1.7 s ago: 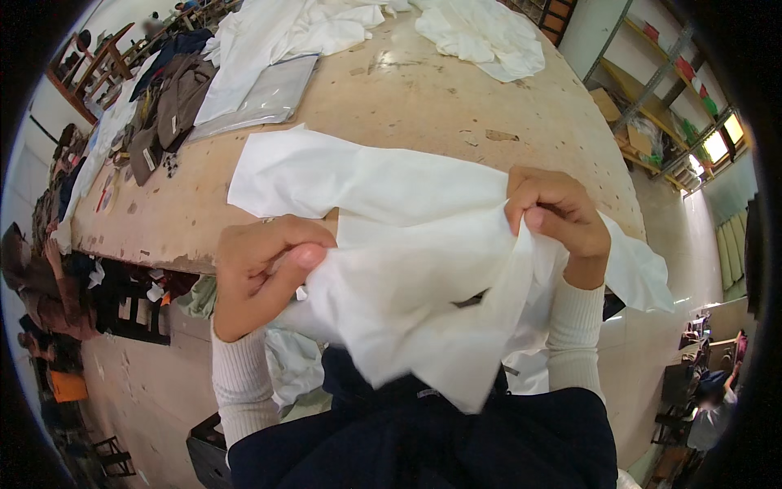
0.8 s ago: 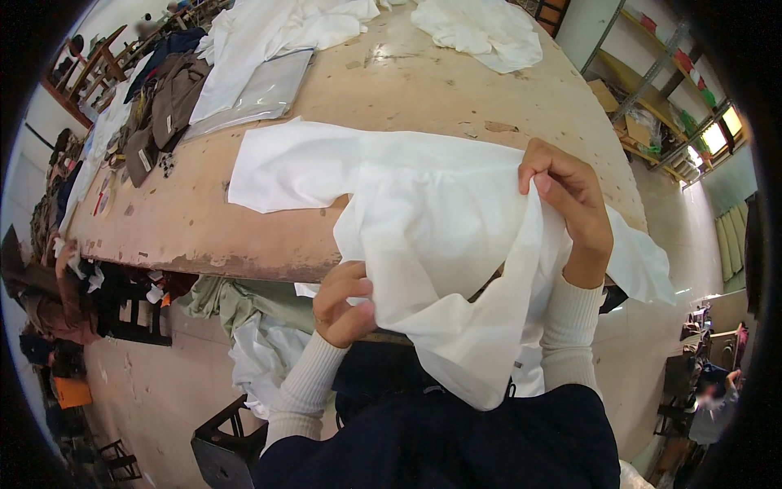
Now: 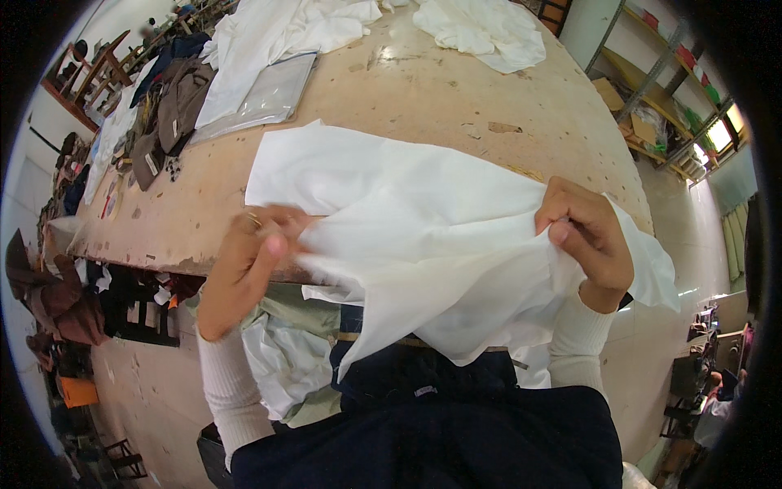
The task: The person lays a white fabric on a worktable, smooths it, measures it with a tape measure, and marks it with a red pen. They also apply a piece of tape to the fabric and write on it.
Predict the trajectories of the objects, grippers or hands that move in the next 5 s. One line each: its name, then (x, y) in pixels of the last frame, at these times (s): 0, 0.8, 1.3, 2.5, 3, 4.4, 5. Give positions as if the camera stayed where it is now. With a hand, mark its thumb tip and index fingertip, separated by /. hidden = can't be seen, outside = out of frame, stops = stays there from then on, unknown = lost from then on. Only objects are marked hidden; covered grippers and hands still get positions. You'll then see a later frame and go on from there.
white long-sleeved shirt: (428, 238) (445, 275) (440, 278) (444, 276) (446, 259) (454, 216) (256, 254)
left hand: (290, 242)/(301, 233) (388, 331)/(389, 305) (377, 376)/(396, 367) (362, 332)/(357, 317) (375, 286)/(361, 272) (443, 261)/(442, 237) unknown
right hand: (551, 231)/(547, 231) (530, 334)/(521, 328) (536, 319)/(530, 312) (544, 289)/(542, 285) (540, 253)/(546, 253) (500, 269)/(510, 259) (447, 263)/(400, 219)

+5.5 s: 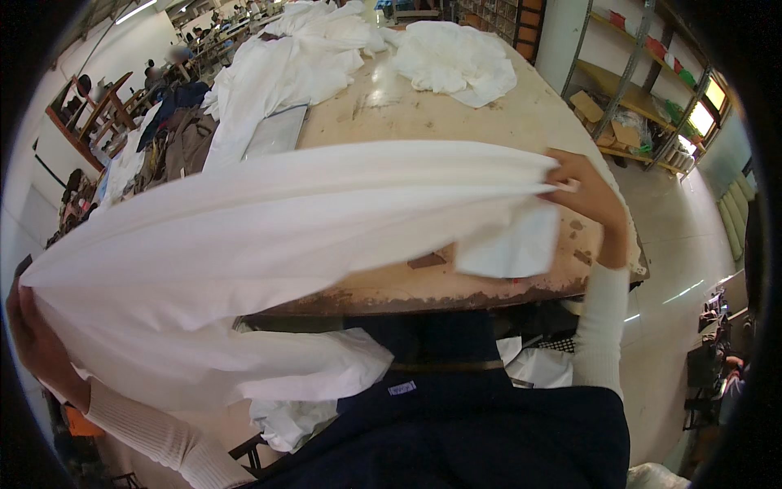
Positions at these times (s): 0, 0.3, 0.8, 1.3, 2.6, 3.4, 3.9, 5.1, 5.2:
white long-sleeved shirt: (257, 251) (368, 232) (392, 273) (404, 264) (381, 245) (411, 226) (400, 226) (416, 214) (418, 210)
right hand: (546, 199)/(551, 189) (623, 206)/(625, 196) (629, 314)/(624, 309) (596, 233)/(600, 237) (556, 232)/(551, 222) (623, 267)/(618, 241) (625, 212)/(621, 214) (603, 173)/(602, 183) (604, 172)/(604, 182)

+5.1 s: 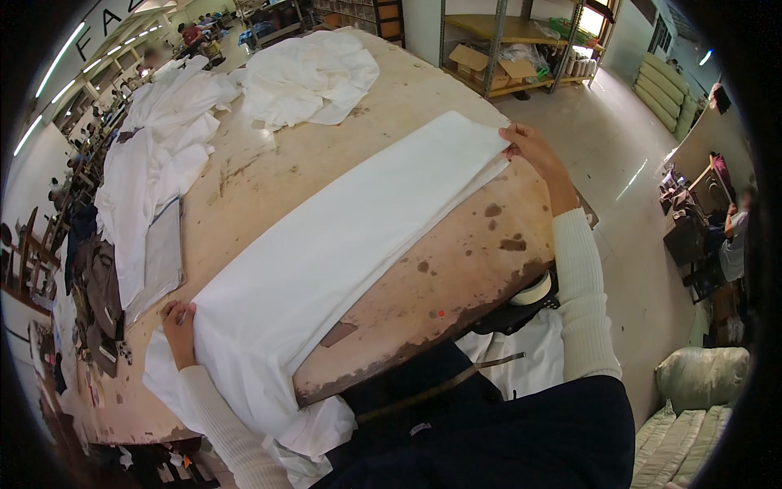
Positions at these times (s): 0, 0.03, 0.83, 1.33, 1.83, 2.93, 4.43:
white long-sleeved shirt: (312, 271) (312, 267) (315, 265) (302, 265) (294, 264) (301, 292) (278, 311)
left hand: (192, 304)/(187, 306) (192, 303)/(187, 305) (190, 303)/(186, 307) (190, 311)/(186, 313) (191, 317)/(188, 317) (231, 277)/(225, 264) (207, 293)/(204, 288)
right hand: (498, 127)/(502, 136) (499, 125)/(503, 135) (497, 149)/(496, 138) (467, 124)/(462, 109) (451, 124)/(440, 117) (509, 131)/(503, 113) (515, 126)/(513, 110)

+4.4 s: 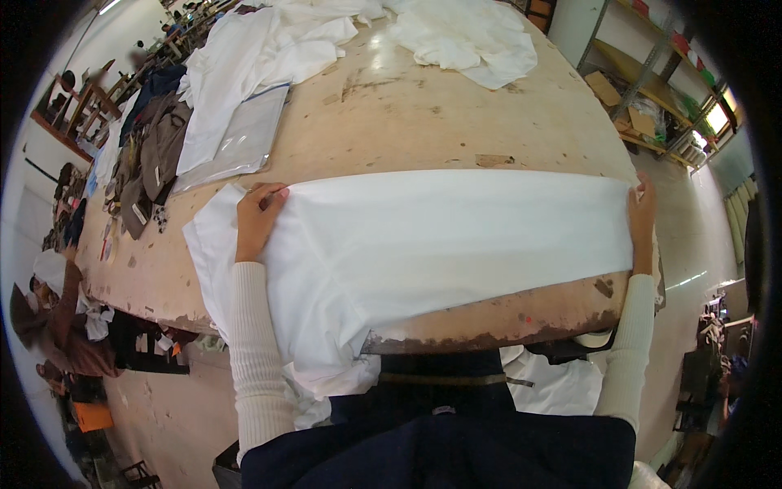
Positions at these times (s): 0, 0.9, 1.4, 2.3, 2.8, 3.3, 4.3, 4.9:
white long-sleeved shirt: (379, 251) (390, 277) (390, 277) (362, 247) (347, 264) (351, 258) (405, 252) (389, 253)
multicolored tape measure: (446, 380) (501, 369) (502, 305) (445, 210) (424, 236) (417, 236) (504, 177) (571, 182)
left hand: (284, 196)/(283, 189) (503, 401)/(514, 395) (448, 386)/(437, 372) (297, 187)/(298, 177) (290, 195)/(290, 192) (295, 193)/(290, 191) (280, 197)/(275, 197) (449, 182)/(458, 161)
right hand: (636, 185)/(641, 171) (523, 426)/(513, 430) (661, 350)/(668, 321) (389, 110)/(376, 111) (344, 183)/(355, 193) (336, 179)/(346, 185) (626, 179)/(625, 181) (558, 118)/(535, 98)

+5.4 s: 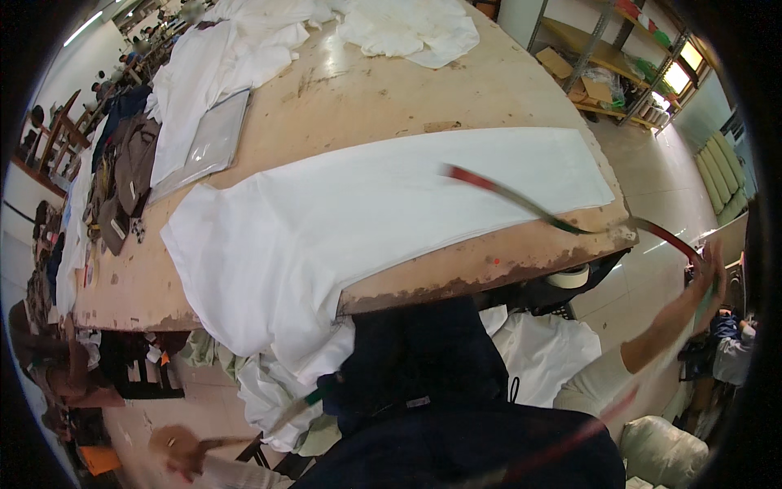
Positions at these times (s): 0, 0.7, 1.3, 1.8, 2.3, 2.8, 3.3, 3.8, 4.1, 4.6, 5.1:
white long-sleeved shirt: (348, 220) (348, 220) (378, 205) (359, 210) (354, 223) (354, 226) (359, 223) (360, 223) (360, 224) (361, 227) (360, 220)
multicolored tape measure: (586, 230) (405, 366) stops
left hand: (178, 423)/(187, 425) (229, 346)/(227, 332) (343, 260)/(297, 204) (352, 252)/(351, 245) (345, 256)/(342, 242) (341, 272)/(334, 227) (338, 262)/(328, 223) (345, 267)/(325, 225) (329, 267)/(335, 254) (330, 273)/(326, 266) (306, 266)/(301, 246)
right hand: (710, 273)/(719, 254) (623, 203)/(626, 206) (436, 305)/(421, 298) (480, 238)/(489, 183) (493, 243)/(483, 215) (506, 258)/(487, 211) (513, 263)/(489, 210) (499, 257)/(490, 210) (513, 247)/(515, 248) (514, 254)/(522, 248) (593, 192)/(608, 187)

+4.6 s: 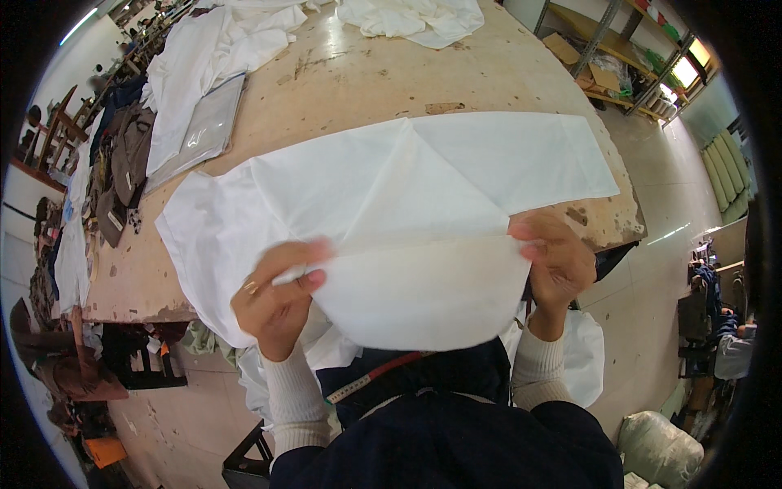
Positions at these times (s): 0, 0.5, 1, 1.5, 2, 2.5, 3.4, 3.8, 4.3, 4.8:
white long-sleeved shirt: (354, 214) (356, 206) (343, 197) (363, 202) (358, 203) (356, 203) (355, 203) (358, 206) (355, 207) (362, 206)
left hand: (320, 266)/(314, 259) (295, 258)/(290, 237) (354, 200)/(333, 175) (352, 198)/(340, 169) (339, 221)/(326, 170) (354, 230)/(320, 169) (252, 172)/(259, 163) (246, 170)/(246, 161) (247, 173)/(244, 169) (255, 167)/(251, 166)
right hand: (516, 244)/(524, 238) (596, 178)/(612, 173) (484, 156)/(496, 65) (497, 219)/(489, 175) (520, 214)/(518, 164) (514, 225)/(533, 159) (592, 144)/(593, 135) (561, 164)/(574, 147) (452, 191)/(460, 178) (613, 180)/(618, 174)

